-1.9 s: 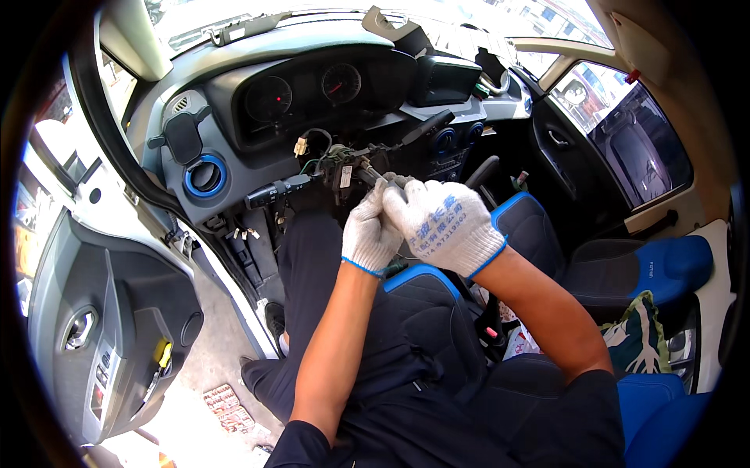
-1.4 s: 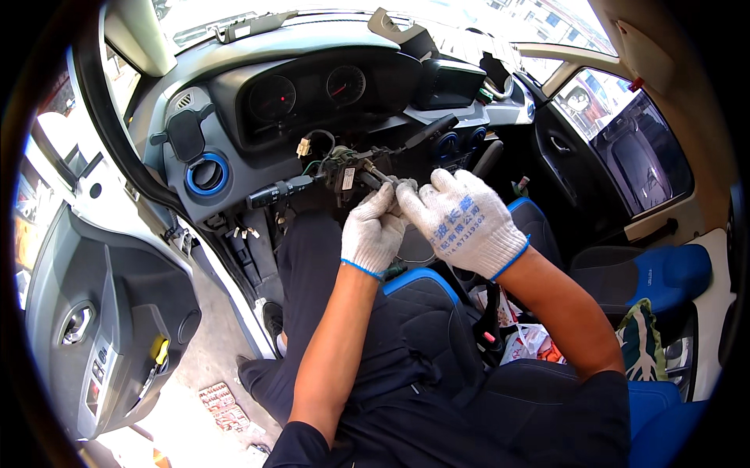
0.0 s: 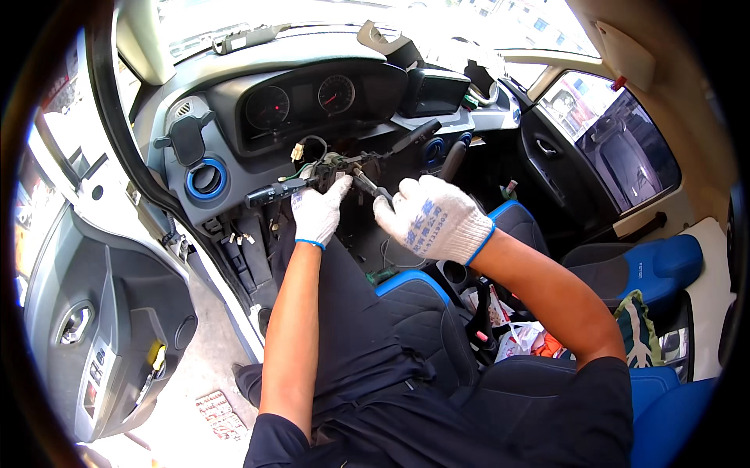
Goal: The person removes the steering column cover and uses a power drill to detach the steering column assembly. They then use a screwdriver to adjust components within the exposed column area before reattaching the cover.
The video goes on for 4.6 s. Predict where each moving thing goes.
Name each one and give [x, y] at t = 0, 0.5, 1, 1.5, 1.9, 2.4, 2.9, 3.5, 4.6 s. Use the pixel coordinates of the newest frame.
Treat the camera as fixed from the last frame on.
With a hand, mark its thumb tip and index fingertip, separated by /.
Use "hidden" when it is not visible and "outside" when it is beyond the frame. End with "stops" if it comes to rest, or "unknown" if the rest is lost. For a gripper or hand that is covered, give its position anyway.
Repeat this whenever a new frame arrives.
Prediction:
black-grip T-handle socket wrench: [390, 202] [381, 196] [393, 187] [397, 189] [390, 187] [394, 190] [375, 195] [397, 188] [383, 198]
left hand: [348, 180]/[335, 167] [345, 181]/[334, 168] [349, 179]/[336, 167] [349, 180]/[341, 165] [347, 179]/[337, 168] [347, 179]/[337, 168] [337, 188]/[322, 169] [345, 189]/[332, 174] [338, 192]/[325, 177]
right hand: [400, 220]/[389, 200] [388, 213]/[386, 189] [393, 180]/[389, 193] [383, 197]/[391, 194] [380, 189]/[385, 191] [382, 194]/[389, 185] [378, 217]/[383, 195] [389, 192]/[396, 178] [387, 212]/[398, 203]

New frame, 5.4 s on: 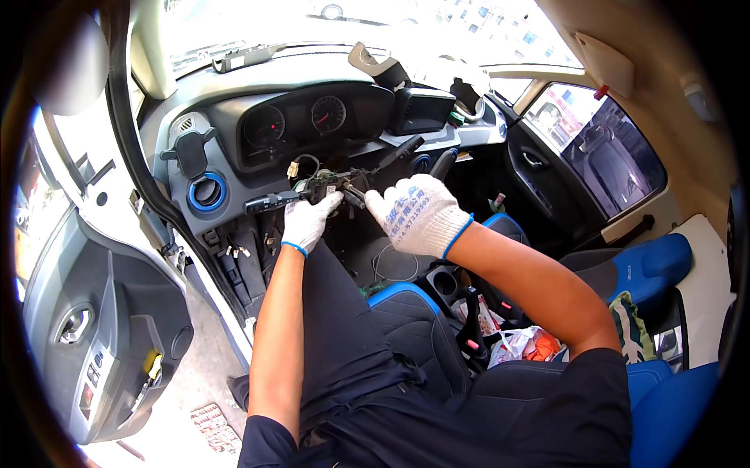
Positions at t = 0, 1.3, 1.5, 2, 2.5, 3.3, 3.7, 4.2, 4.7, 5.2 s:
black-grip T-handle socket wrench: [375, 205] [378, 204] [381, 200] [400, 240] [383, 237] [384, 238] [381, 235] [384, 235] stops
left hand: [339, 193]/[331, 193] [339, 200]/[333, 197] [341, 200]/[334, 195] [359, 219]/[372, 215] [351, 210]/[362, 207] [350, 209]/[361, 206] [350, 211]/[359, 210] [350, 209]/[361, 208] [361, 217]/[375, 210] [364, 217]/[376, 212]
right hand: [387, 218]/[382, 197] [377, 214]/[382, 201] [373, 208]/[378, 202] [395, 248]/[397, 229] [377, 244]/[381, 226] [377, 238]/[382, 227] [377, 233]/[376, 239] [375, 234]/[378, 232] [377, 230]/[384, 225] [388, 246]/[390, 233]

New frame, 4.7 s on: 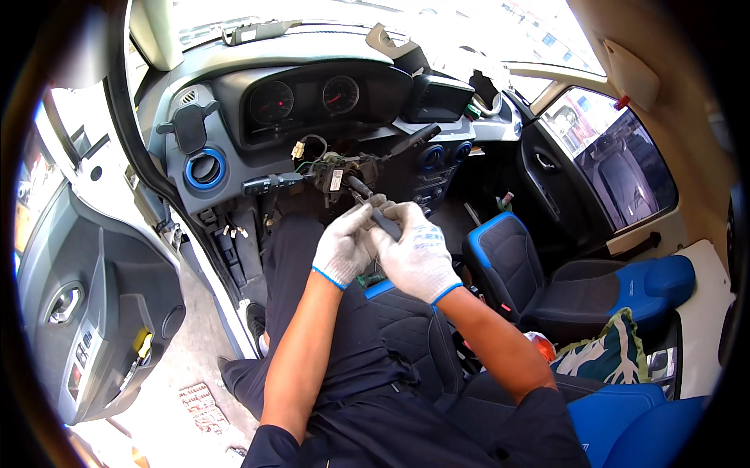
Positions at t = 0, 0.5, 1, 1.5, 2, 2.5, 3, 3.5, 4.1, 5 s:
black-grip T-handle socket wrench: [387, 225] [391, 221] [389, 223] [397, 221] [403, 217] [398, 214] [385, 222] [386, 222] [387, 215] [380, 219]
left hand: [366, 205]/[382, 198] [369, 205]/[382, 201] [358, 196]/[373, 196] [349, 192]/[339, 180] [354, 194]/[348, 179] [356, 195]/[346, 178] [355, 197]/[346, 182] [356, 204]/[347, 181] [354, 202]/[350, 182] [342, 199]/[343, 179]
right hand: [383, 221]/[391, 216] [393, 239]/[396, 225] [401, 240]/[401, 222] [393, 240]/[392, 233] [399, 241]/[398, 209] [407, 237]/[393, 203] [401, 229]/[387, 202] [403, 235]/[396, 208] [396, 242]/[396, 211] [394, 235]/[391, 210]

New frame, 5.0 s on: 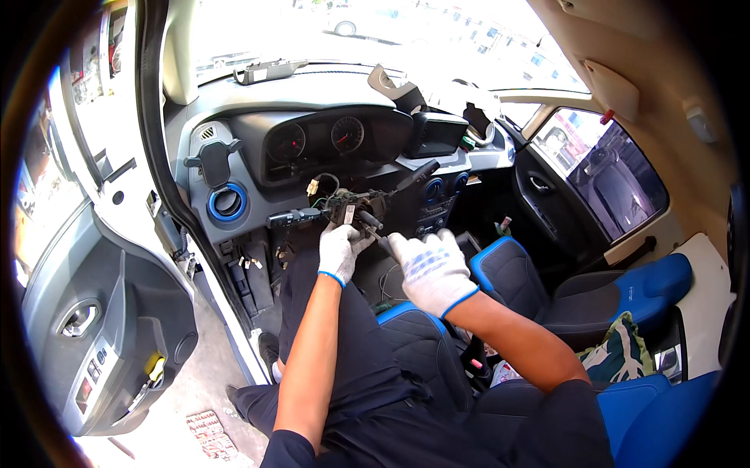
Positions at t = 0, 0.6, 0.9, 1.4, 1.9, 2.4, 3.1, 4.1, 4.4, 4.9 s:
black-grip T-handle socket wrench: [391, 249] [400, 246] [388, 253] [398, 246] [396, 246] [392, 246] [394, 247] [416, 263] [388, 289] [403, 264]
black combination switch with two stalks: [355, 208] [356, 208] [352, 208] [352, 206] [354, 208] [352, 208] [354, 206] [340, 218] [333, 221] [330, 221]
left hand: [354, 233]/[355, 215] [343, 218]/[347, 207] [344, 211]/[348, 207] [341, 212]/[345, 207] [343, 212]/[345, 207] [341, 212]/[345, 209] [343, 209]/[348, 206] [311, 231]/[307, 230] [307, 227]/[302, 220] [308, 224]/[306, 223]
right hand: [404, 262]/[401, 241] [399, 259]/[396, 249] [392, 264]/[397, 244] [402, 261]/[399, 238] [390, 245]/[385, 253] [391, 257]/[397, 246] [400, 260]/[395, 239] [417, 270]/[419, 257] [391, 292]/[390, 289] [402, 267]/[405, 261]

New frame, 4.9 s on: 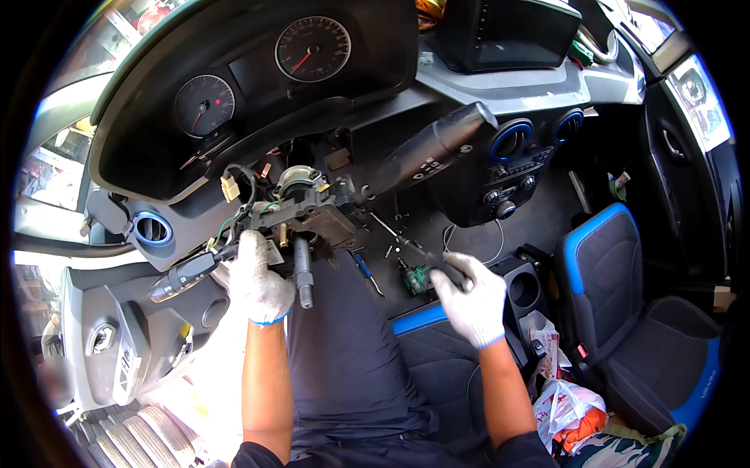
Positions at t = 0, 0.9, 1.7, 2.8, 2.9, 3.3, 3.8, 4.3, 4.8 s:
black-grip T-handle socket wrench: [443, 267] [373, 355] [352, 341] [469, 274] [456, 269] hidden hidden hidden hidden
black combination switch with two stalks: [299, 214] [318, 217] [317, 215] [311, 208] [309, 211] [306, 219] [289, 224] [284, 230] [276, 235]
left hand: [253, 233]/[262, 222] [307, 225]/[305, 211] [300, 217]/[298, 206] [300, 216]/[296, 210] [298, 219]/[292, 213] [206, 273]/[228, 225] [172, 254]/[187, 241] [167, 250]/[175, 243] [295, 236]/[284, 224]
right hand: [438, 274]/[449, 259] [364, 362]/[378, 351] [371, 363]/[360, 327] [466, 283]/[475, 269] [455, 272]/[463, 262] [497, 180]/[511, 102] [482, 164]/[487, 150] [481, 128]/[486, 122] [314, 339]/[297, 343]

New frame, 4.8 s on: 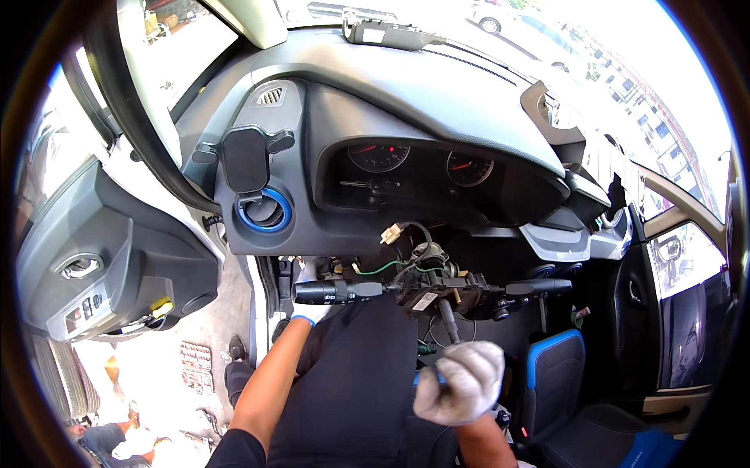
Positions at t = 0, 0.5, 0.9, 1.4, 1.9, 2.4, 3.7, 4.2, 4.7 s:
wiring harness bundle with cream plugs: hidden hidden [355, 329] [343, 321] [372, 306] [366, 291] [378, 286] [373, 324] [376, 318]
cream connector on black cable: [391, 233] [391, 233] [391, 233] [391, 233] [391, 233] [382, 250] [385, 237] stops
left hand: [338, 276]/[330, 261] [359, 298]/[362, 295] [333, 291]/[347, 297] [337, 288]/[345, 303] [360, 279]/[377, 284] [361, 263]/[374, 266] [359, 253]/[373, 258] [381, 322]/[384, 327] [377, 316]/[386, 311]
right hand: [434, 367]/[443, 366] [389, 364]/[395, 355] [369, 368]/[373, 360] [391, 389]/[398, 380] [462, 341]/[474, 327] [392, 245]/[392, 232] [397, 229]/[398, 225] stops

